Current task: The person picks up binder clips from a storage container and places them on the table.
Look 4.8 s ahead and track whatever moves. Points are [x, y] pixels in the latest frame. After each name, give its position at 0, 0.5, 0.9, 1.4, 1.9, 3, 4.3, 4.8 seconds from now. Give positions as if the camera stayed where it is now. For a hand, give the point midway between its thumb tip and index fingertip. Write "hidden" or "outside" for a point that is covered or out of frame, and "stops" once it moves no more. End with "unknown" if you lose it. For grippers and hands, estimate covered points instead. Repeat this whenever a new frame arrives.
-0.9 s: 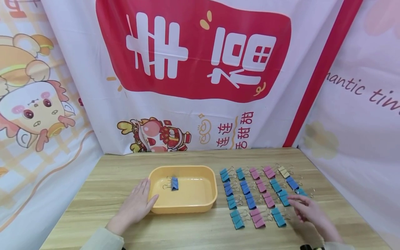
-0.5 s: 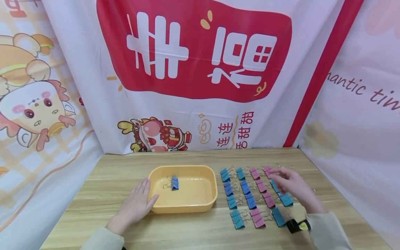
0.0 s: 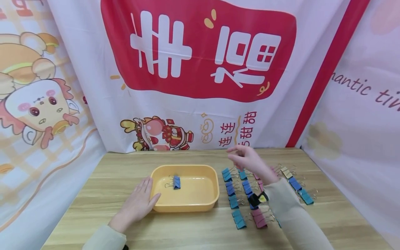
blue binder clip: [176, 183] [176, 183] [176, 183] [176, 183] [176, 183] [175, 190] [216, 179] [253, 181]
right hand: [224, 154] [191, 153] [177, 159] [169, 164] [164, 173] [166, 187] [217, 170] [256, 173]

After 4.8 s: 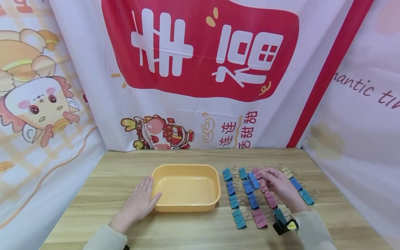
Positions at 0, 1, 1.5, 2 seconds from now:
blue binder clip: [254, 181] [296, 200] [300, 217] [298, 218]
right hand: [257, 174] [298, 194] [300, 210] [297, 212]

